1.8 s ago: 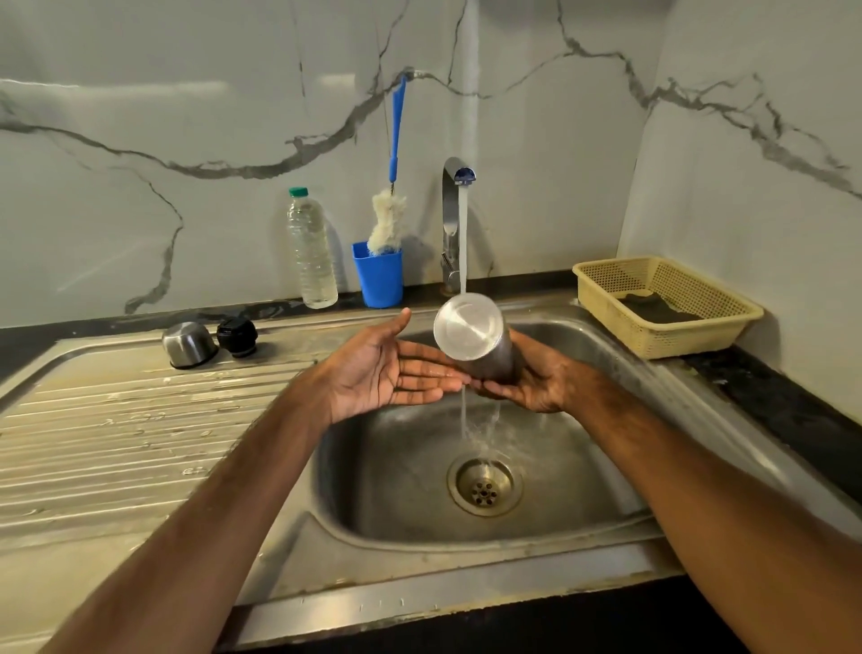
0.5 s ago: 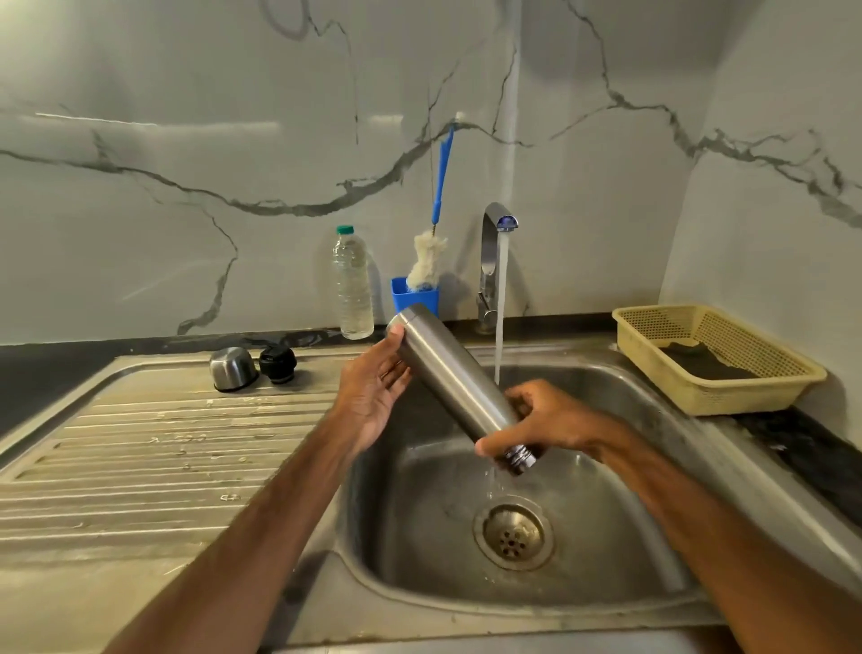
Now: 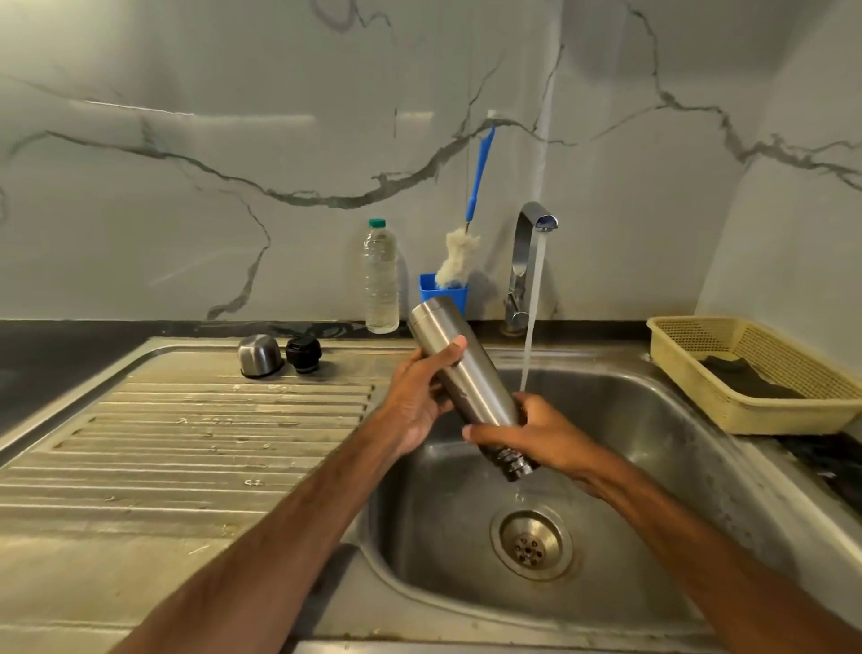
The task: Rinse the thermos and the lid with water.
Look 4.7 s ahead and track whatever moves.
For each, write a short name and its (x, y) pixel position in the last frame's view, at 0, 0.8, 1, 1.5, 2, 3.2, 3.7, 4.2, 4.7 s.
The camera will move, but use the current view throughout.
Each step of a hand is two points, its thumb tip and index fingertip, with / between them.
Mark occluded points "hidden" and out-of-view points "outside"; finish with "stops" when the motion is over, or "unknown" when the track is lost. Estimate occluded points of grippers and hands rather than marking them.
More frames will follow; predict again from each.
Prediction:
stainless steel thermos: (470, 384) (505, 404) (520, 407) (535, 389) (555, 361) (526, 417) (527, 405) (493, 383) (531, 408)
left hand: (464, 352)/(450, 349) (514, 381)/(500, 369) (520, 375)/(520, 380) (518, 376)/(537, 392) (553, 449)/(538, 401) (544, 427)/(529, 403) (544, 406)/(534, 398) (491, 355)/(518, 370) (530, 375)/(545, 400)
right hand: (466, 440)/(496, 405) (475, 425)/(498, 401) (495, 418)/(511, 406) (510, 402)/(526, 390) (537, 367)/(541, 360) (510, 372)/(533, 351) (524, 351)/(532, 315) (479, 365)/(486, 328) (538, 338)/(558, 313)

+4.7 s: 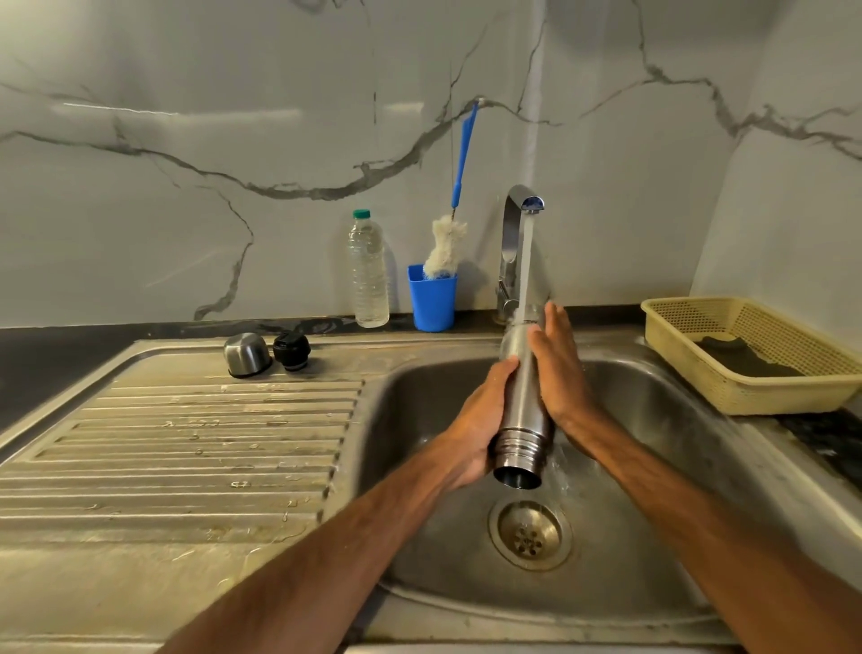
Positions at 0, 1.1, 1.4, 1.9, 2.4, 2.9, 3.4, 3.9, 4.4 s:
stainless steel thermos: (524, 396) (498, 387) (528, 402) (489, 385) (509, 389) (503, 391) (506, 392) (513, 384) (496, 380)
left hand: (522, 362)/(539, 388) (497, 352)/(519, 367) (522, 366)/(537, 393) (478, 348)/(507, 361) (514, 354)/(536, 370) (503, 351)/(524, 370) (507, 353)/(523, 376) (504, 349)/(524, 375) (498, 339)/(518, 358)
right hand: (529, 325)/(549, 298) (488, 343)/(489, 310) (542, 323)/(541, 301) (480, 347)/(498, 314) (513, 337)/(529, 310) (507, 335)/(519, 309) (515, 326)/(531, 308) (529, 305)/(518, 313) (498, 324)/(514, 302)

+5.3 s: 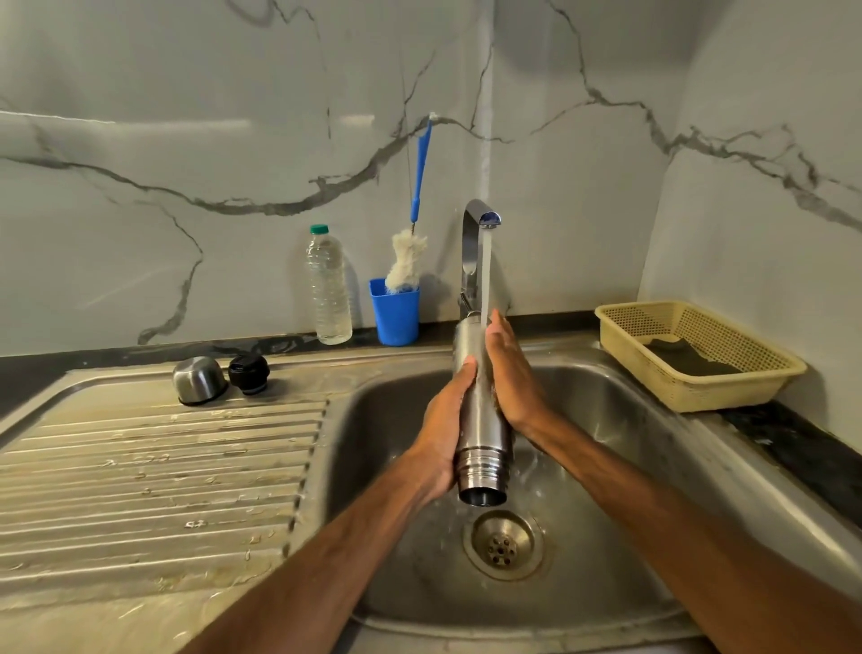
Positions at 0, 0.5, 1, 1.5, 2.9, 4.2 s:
stainless steel thermos: (481, 405) (480, 402) (447, 398) (477, 407) (474, 406) (491, 431)
left hand: (482, 366)/(498, 393) (473, 366)/(488, 389) (438, 358)/(467, 368) (459, 367)/(480, 386) (453, 363)/(475, 385) (510, 382)/(509, 405)
right hand: (486, 325)/(494, 305) (480, 324)/(488, 299) (433, 358)/(451, 322) (468, 332)/(485, 317) (475, 335)/(498, 321) (499, 317)/(497, 343)

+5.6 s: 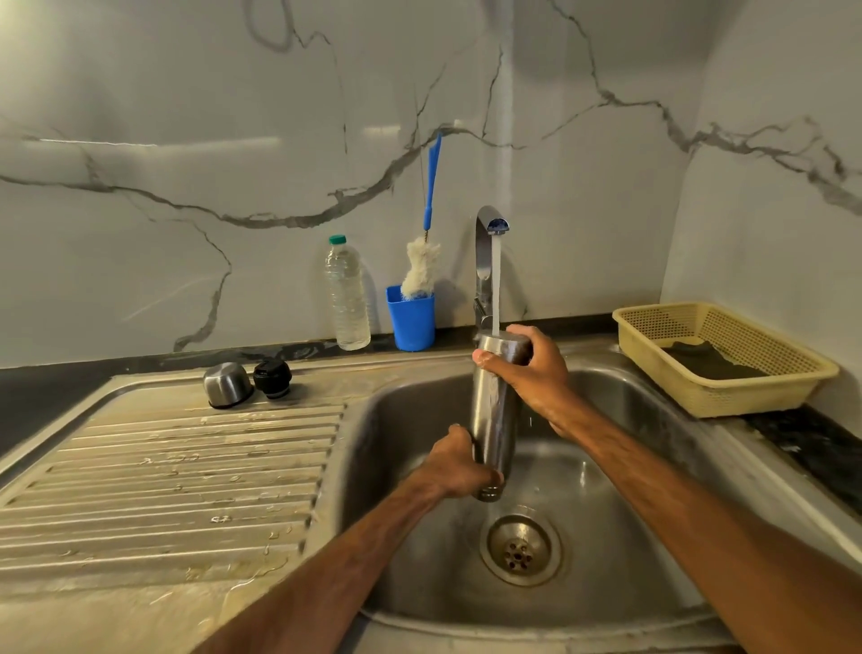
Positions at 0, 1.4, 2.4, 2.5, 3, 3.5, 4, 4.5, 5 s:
stainless steel thermos: (494, 411) (472, 414) (549, 453) (549, 453) (542, 450) (526, 453) (528, 458) (528, 460) (533, 470)
left hand: (497, 479)/(471, 442) (438, 351)/(426, 368) (500, 382)/(502, 405) (498, 385)/(500, 405) (492, 370)/(503, 391) (491, 370)/(480, 391) (490, 387)/(503, 400) (521, 382)/(510, 394) (500, 388)/(496, 405)
right hand: (477, 352)/(505, 327) (496, 420)/(500, 427) (505, 444)/(528, 425) (503, 444)/(528, 427) (496, 423)/(515, 418) (479, 429)/(495, 429) (489, 438)/(497, 438) (500, 432)/(507, 429) (480, 440)/(496, 444)

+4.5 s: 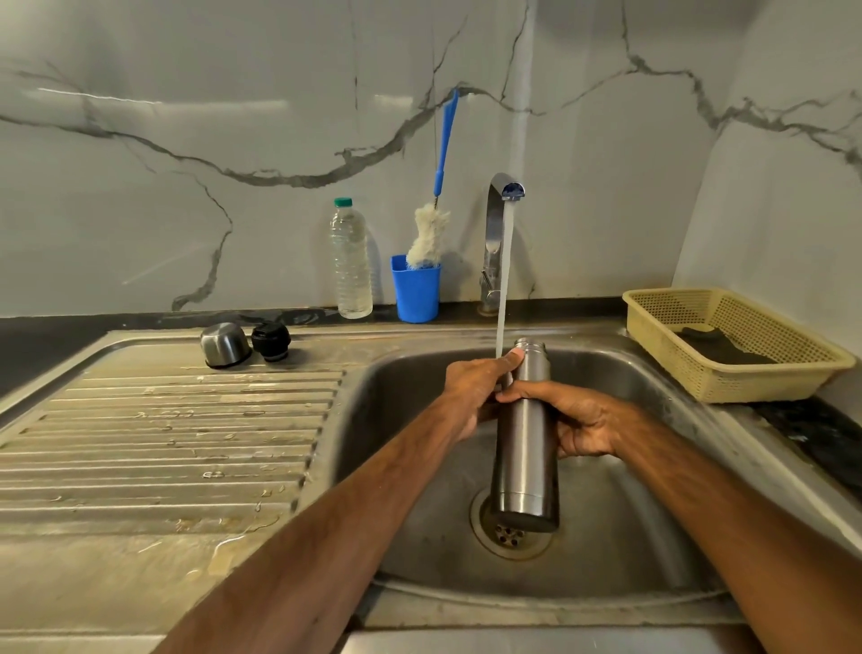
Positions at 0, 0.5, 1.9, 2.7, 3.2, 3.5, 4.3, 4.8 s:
stainless steel thermos: (527, 436) (531, 446) (528, 431) (529, 426) (490, 415) (509, 412) (552, 419) (543, 421)
left hand: (525, 357)/(513, 370) (502, 362)/(497, 381) (490, 362)/(498, 387) (480, 344)/(484, 381) (474, 325)/(462, 338) (494, 324)/(484, 338) (487, 359)/(488, 365) (520, 368)/(520, 384)
right hand: (501, 405)/(507, 405) (480, 412)/(495, 418) (483, 383)/(471, 399) (482, 377)/(473, 394) (450, 413)/(477, 382) (473, 417)/(493, 378) (514, 429)/(532, 387) (510, 416)/(525, 399)

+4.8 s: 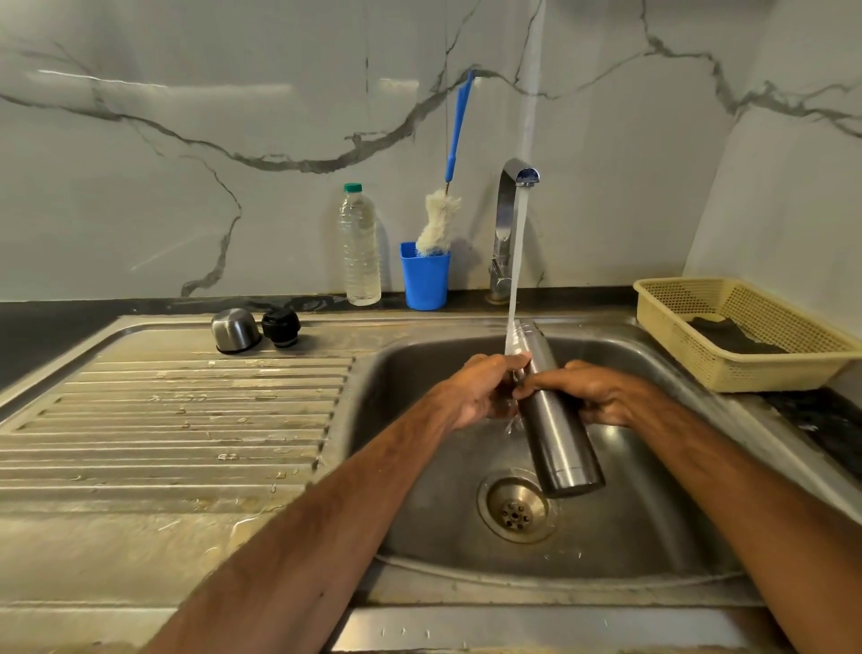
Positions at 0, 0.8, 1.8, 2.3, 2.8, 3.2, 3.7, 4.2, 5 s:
stainless steel thermos: (552, 409) (552, 342) (542, 367) (525, 385) (488, 379) (406, 336) (337, 246) (338, 245) (315, 259)
left hand: (529, 356)/(529, 372) (532, 293)/(528, 327) (489, 300)/(503, 262) (486, 386)/(510, 294) (497, 419)/(496, 332) (427, 318)/(395, 287) (263, 239)/(280, 244) (283, 336)/(278, 306) (286, 354)/(268, 298)
right hand: (520, 403)/(534, 387) (550, 318)/(520, 350) (522, 335)/(558, 316) (507, 332)/(510, 358) (473, 353)/(452, 368) (446, 401)/(449, 352) (303, 296)/(346, 251) (304, 275)/(346, 242) (286, 285)/(328, 256)

